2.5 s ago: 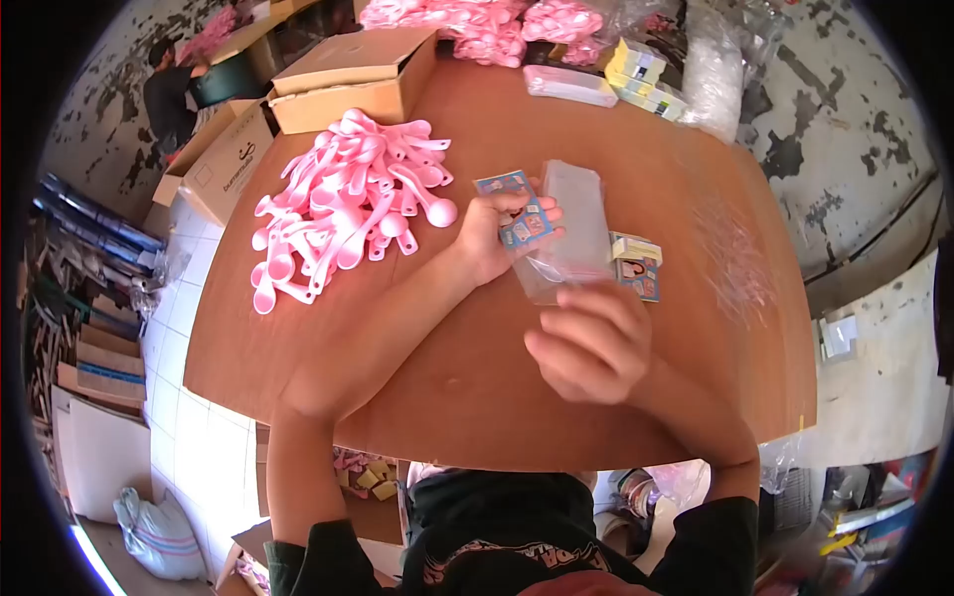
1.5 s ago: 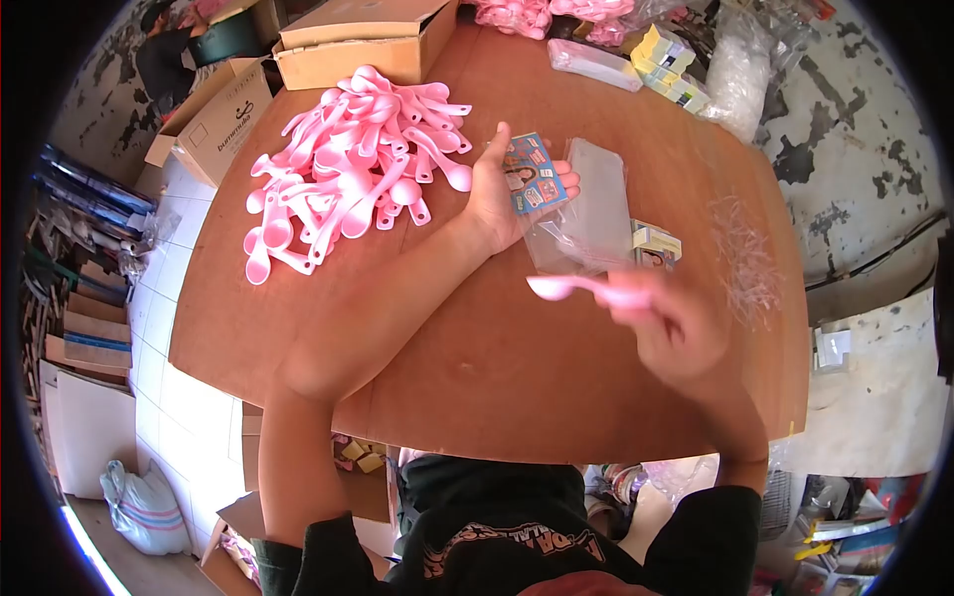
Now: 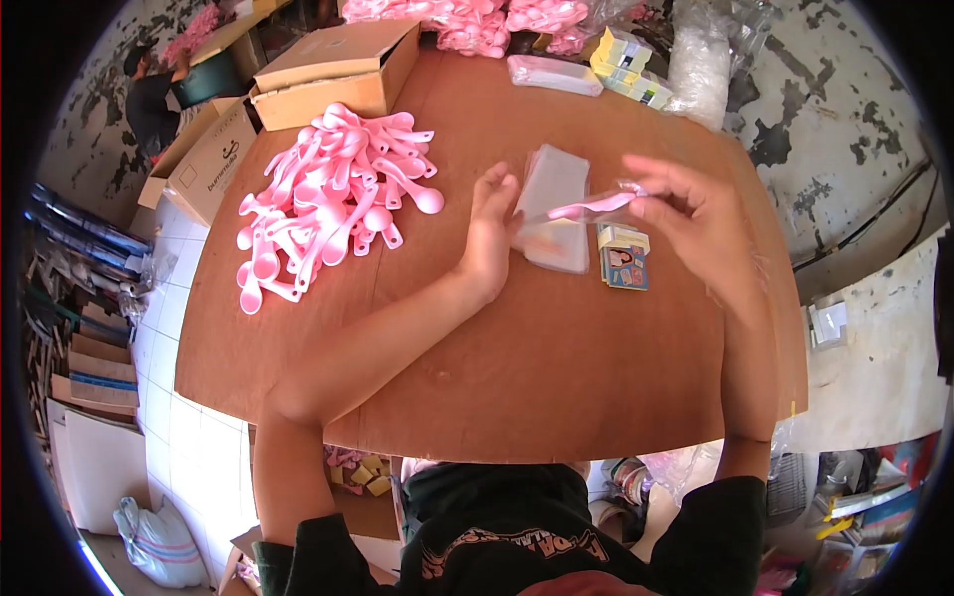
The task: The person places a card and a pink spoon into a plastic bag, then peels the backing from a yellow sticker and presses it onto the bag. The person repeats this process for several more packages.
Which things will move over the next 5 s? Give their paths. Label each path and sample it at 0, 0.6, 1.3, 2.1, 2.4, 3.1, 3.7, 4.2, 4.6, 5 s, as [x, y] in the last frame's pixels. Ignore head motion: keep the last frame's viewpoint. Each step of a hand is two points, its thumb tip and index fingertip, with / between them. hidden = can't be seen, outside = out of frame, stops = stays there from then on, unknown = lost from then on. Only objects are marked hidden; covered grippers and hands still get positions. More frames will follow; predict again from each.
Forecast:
clear plastic bag: [566, 221] [613, 306] [572, 353] [582, 318] [585, 317] [595, 305] [638, 284] [630, 261] [621, 285] [623, 290]
blue picture card with yellow back: [514, 231] [597, 361] [547, 382] [566, 356] [569, 354] [581, 348] [627, 326] [619, 299] [612, 312] [611, 324]
pink plastic spoon: [593, 206] [605, 291] [586, 296] [571, 301] [572, 300] [581, 293] [619, 272] [610, 267] [606, 267] [610, 275]
left hand: [504, 171]/[514, 171] [614, 273]/[638, 274] [603, 312]/[614, 301] [588, 277]/[606, 267] [594, 271]/[609, 263] [600, 254]/[612, 254] [615, 298]/[618, 236] [620, 296]/[628, 262] [622, 293]/[630, 273] [612, 265]/[624, 265]
right hand: [637, 202]/[624, 167] [629, 227]/[618, 200] [628, 288]/[639, 285] [715, 218]/[714, 216] [710, 222]/[707, 220] [754, 214]/[747, 210] [668, 250]/[660, 242] [666, 228]/[660, 220] [647, 281]/[640, 267] [649, 280]/[640, 269]

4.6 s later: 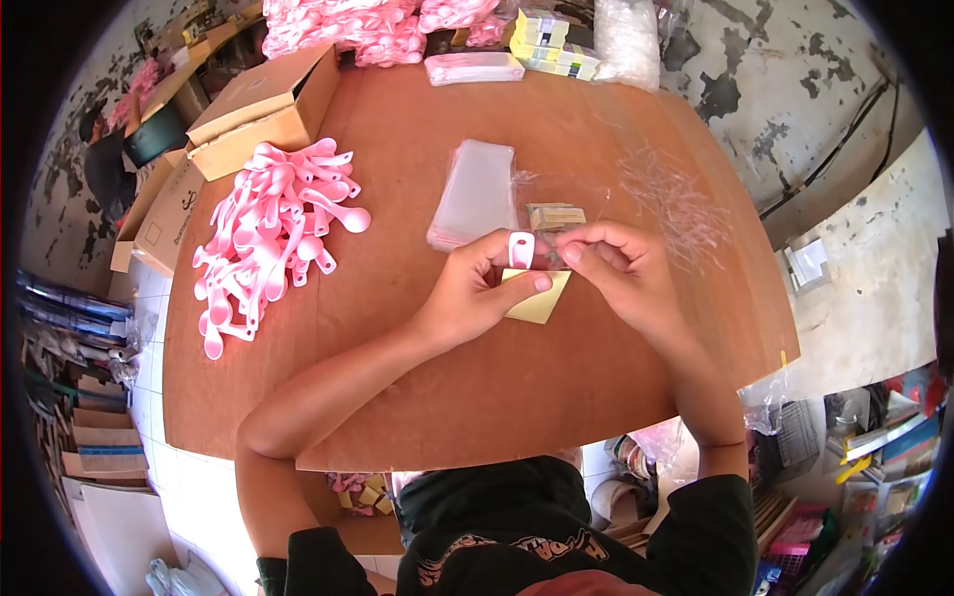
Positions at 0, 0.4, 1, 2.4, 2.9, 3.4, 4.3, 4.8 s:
clear plastic bag: [540, 268] [544, 272] [545, 292] [542, 295] [429, 554] hidden hidden hidden
blue picture card with yellow back: [535, 298] [537, 310] [542, 318] [535, 323] [413, 554] hidden hidden hidden
pink plastic spoon: [520, 252] [526, 259] [528, 263] [532, 259] [445, 541] hidden hidden hidden
left hand: [542, 275]/[549, 253] [524, 249]/[542, 246] [515, 245]/[537, 238] [534, 281]/[541, 243] [442, 540]/[471, 539] [366, 477]/[360, 461] [447, 247]/[440, 209] [458, 267]/[463, 240]
right hand: [566, 258]/[558, 244] [568, 256]/[558, 247] [579, 255]/[568, 247] [565, 293]/[573, 264] [574, 284]/[583, 260] [551, 291]/[552, 274] [485, 232]/[496, 207] [483, 241]/[494, 229]

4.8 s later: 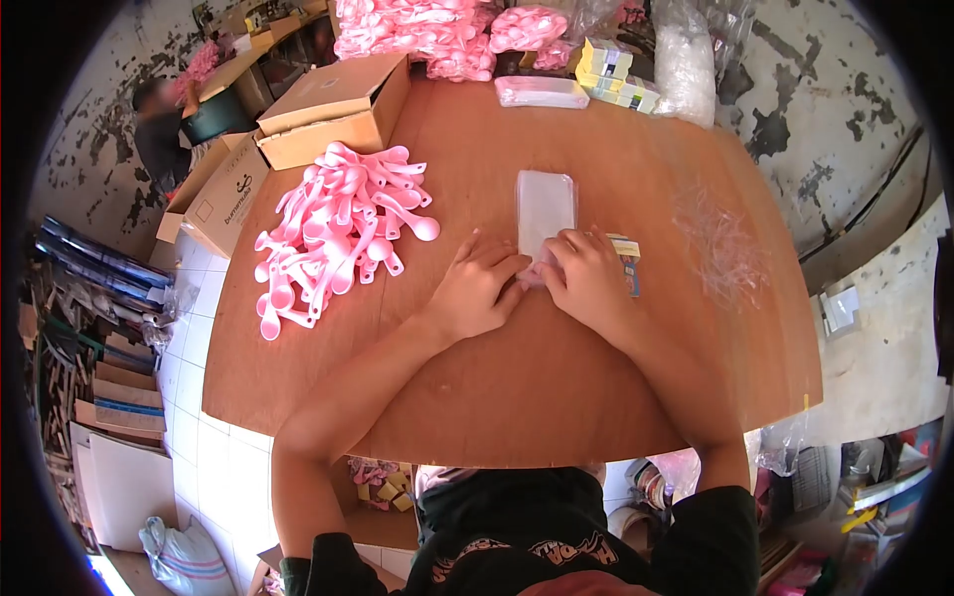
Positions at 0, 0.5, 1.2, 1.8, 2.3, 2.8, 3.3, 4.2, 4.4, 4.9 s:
clear plastic bag: hidden hidden [541, 221] [504, 225] [507, 229] [503, 234] [496, 231] [488, 233] stops
blue picture card with yellow back: hidden hidden hidden hidden hidden hidden [613, 262] [598, 274] [620, 252] [561, 277]
blue picture card: hidden hidden hidden hidden hidden hidden hidden [598, 263] [624, 243] [611, 248]
left hand: [521, 285]/[527, 260] [519, 284]/[527, 258] [521, 278]/[526, 248] [533, 237]/[552, 241] [532, 246]/[534, 229] [514, 233]/[518, 220] [506, 231]/[499, 208] [494, 229]/[500, 211] [498, 232]/[504, 214] [488, 224]/[490, 210]
right hand: [545, 264]/[556, 253] [548, 260]/[552, 261] [564, 229]/[567, 230] [545, 255]/[546, 243] [546, 244]/[551, 231] [583, 217]/[583, 215] [618, 268]/[641, 261] [621, 278]/[615, 284] [645, 253]/[639, 259] [583, 280]/[578, 285]

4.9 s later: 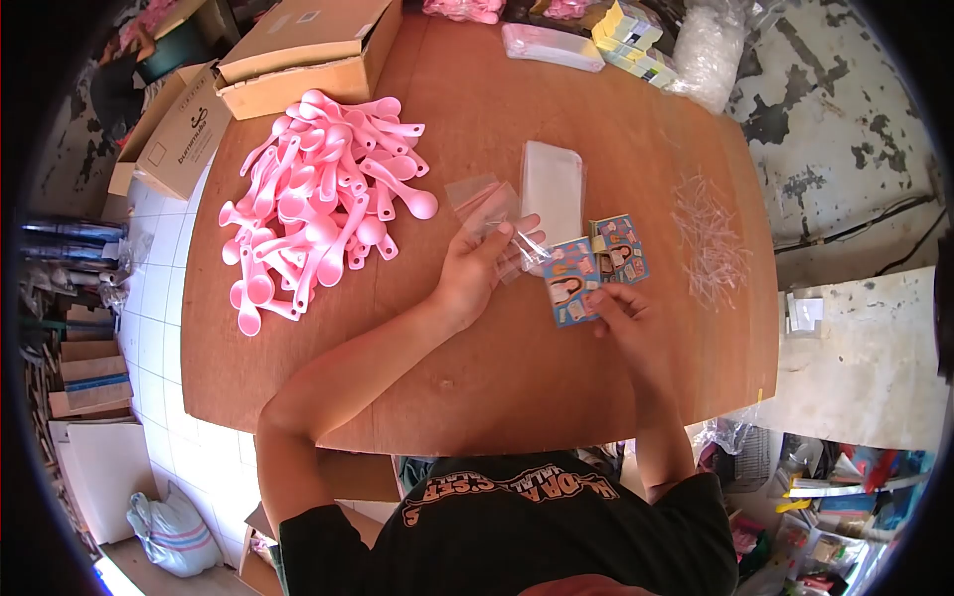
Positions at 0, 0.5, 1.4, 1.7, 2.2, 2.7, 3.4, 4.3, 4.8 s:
clear plastic bag: [496, 223] [491, 216] [489, 216] [497, 217] [507, 237] [518, 242] [506, 260] [513, 260] [516, 260]
blue picture card with yellow back: [572, 282] [523, 282] [528, 264] [517, 257] [514, 244] [518, 231] [504, 254] [496, 242] [500, 241]
left hand: [506, 222]/[501, 194] [511, 227]/[511, 198] [497, 216]/[498, 190] [513, 228]/[523, 210] [515, 231]/[532, 223] [530, 246]/[548, 238] [500, 219]/[512, 204] [521, 260]/[532, 223] [528, 273]/[546, 245]
right hand: [596, 291]/[588, 290] [546, 296]/[536, 292] [553, 278]/[542, 273] [543, 268]/[534, 263] [544, 274]/[537, 254] [542, 274]/[534, 264] [538, 288]/[530, 291] [536, 288]/[525, 285] [544, 277]/[527, 279]

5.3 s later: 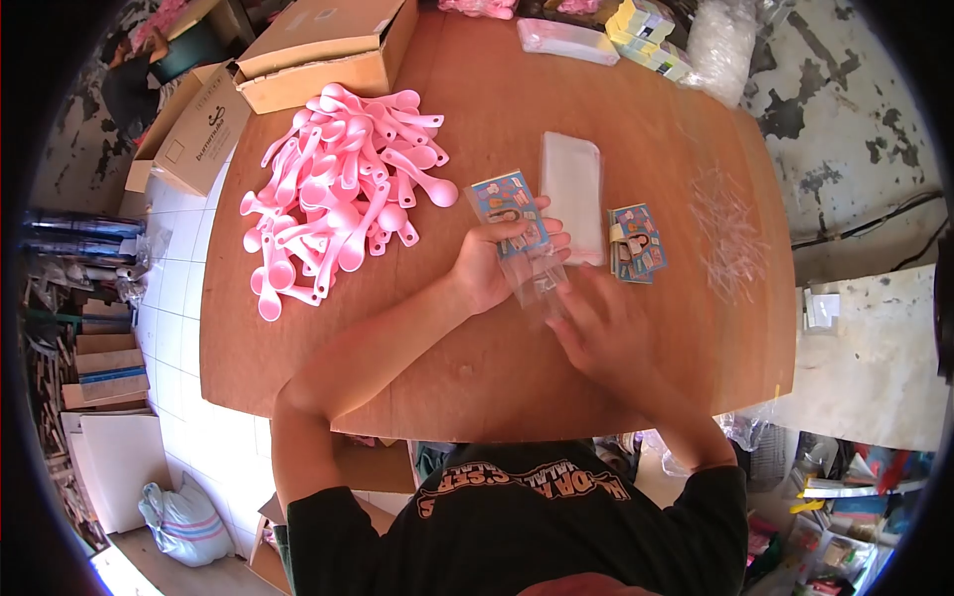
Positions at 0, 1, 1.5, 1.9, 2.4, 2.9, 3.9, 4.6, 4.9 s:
clear plastic bag: [523, 250] [529, 262] [517, 246] [513, 238] [539, 248] [602, 252] [611, 380] [603, 409] [584, 383]
blue picture card with yellow back: [508, 215] [515, 213] [497, 206] [488, 199] [519, 225] [544, 282] [594, 414] [590, 441] [579, 421]
pink plastic spoon: [417, 119] [395, 108] [576, 168] [572, 320] [552, 255] [623, 263] [624, 370] [610, 414] [588, 393]
thin adhesive backing strip: hidden hidden hidden hidden hidden hidden hidden [651, 370] [730, 169]
left hand: [526, 220]/[543, 201] [530, 206]/[551, 210] [504, 187]/[530, 190] [487, 177]/[512, 181] [506, 201]/[548, 208] [574, 270]/[550, 189] [614, 338]/[623, 320] [595, 401]/[613, 369] [572, 369]/[576, 340]
right hand: [571, 302]/[571, 286] [427, 117]/[421, 107] [615, 201]/[601, 195] [609, 352]/[598, 349] [594, 277]/[577, 269] [662, 225]/[667, 234] [645, 331]/[655, 323] [652, 352]/[654, 353] [741, 165]/[737, 160]

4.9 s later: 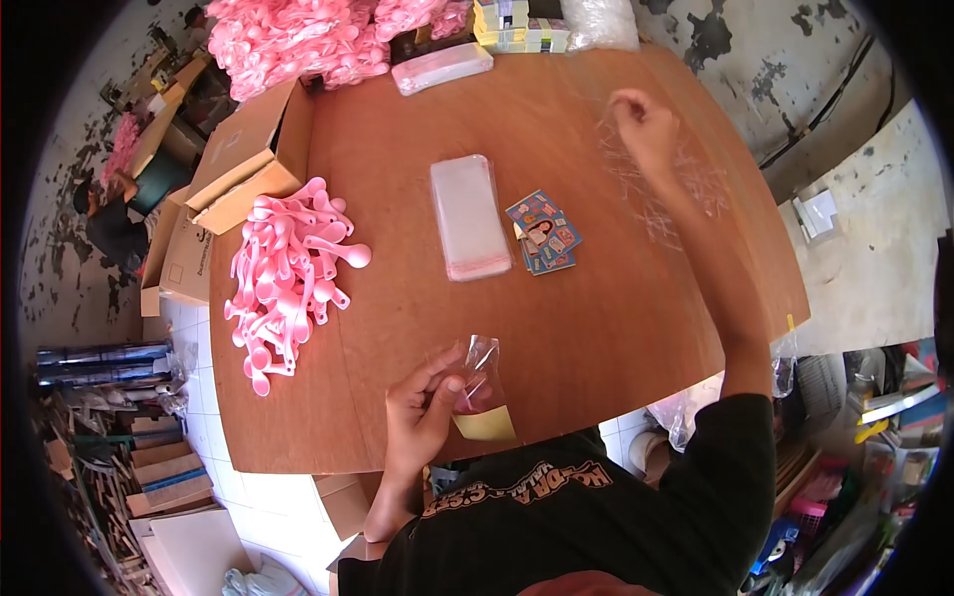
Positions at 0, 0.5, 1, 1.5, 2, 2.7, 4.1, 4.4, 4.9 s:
clear plastic bag: [480, 387] [479, 371] [444, 363] [448, 325] [439, 295] [450, 314] [439, 361] [370, 538] hidden
blue picture card with yellow back: [484, 425] [480, 395] [435, 385] [445, 347] [452, 312] [453, 337] [440, 386] [373, 541] hidden
pink plastic spoon: [470, 396] [462, 375] [427, 364] [431, 317] [427, 303] [434, 299] [411, 338] hidden hidden
left hand: [459, 377]/[462, 349] [453, 359]/[459, 344] [414, 362]/[432, 347] [427, 304]/[444, 295] [450, 315]/[435, 262] [419, 297]/[433, 278] [426, 361]/[414, 335] [350, 542]/[347, 529] [417, 504]/[422, 486]
right hand: [616, 102]/[613, 99] [628, 119]/[608, 97] [671, 119]/[669, 118] [535, 271]/[524, 234] [440, 280]/[448, 274] [467, 280]/[457, 274] [465, 354]/[461, 326] [530, 340]/[517, 307] [485, 254]/[487, 248]

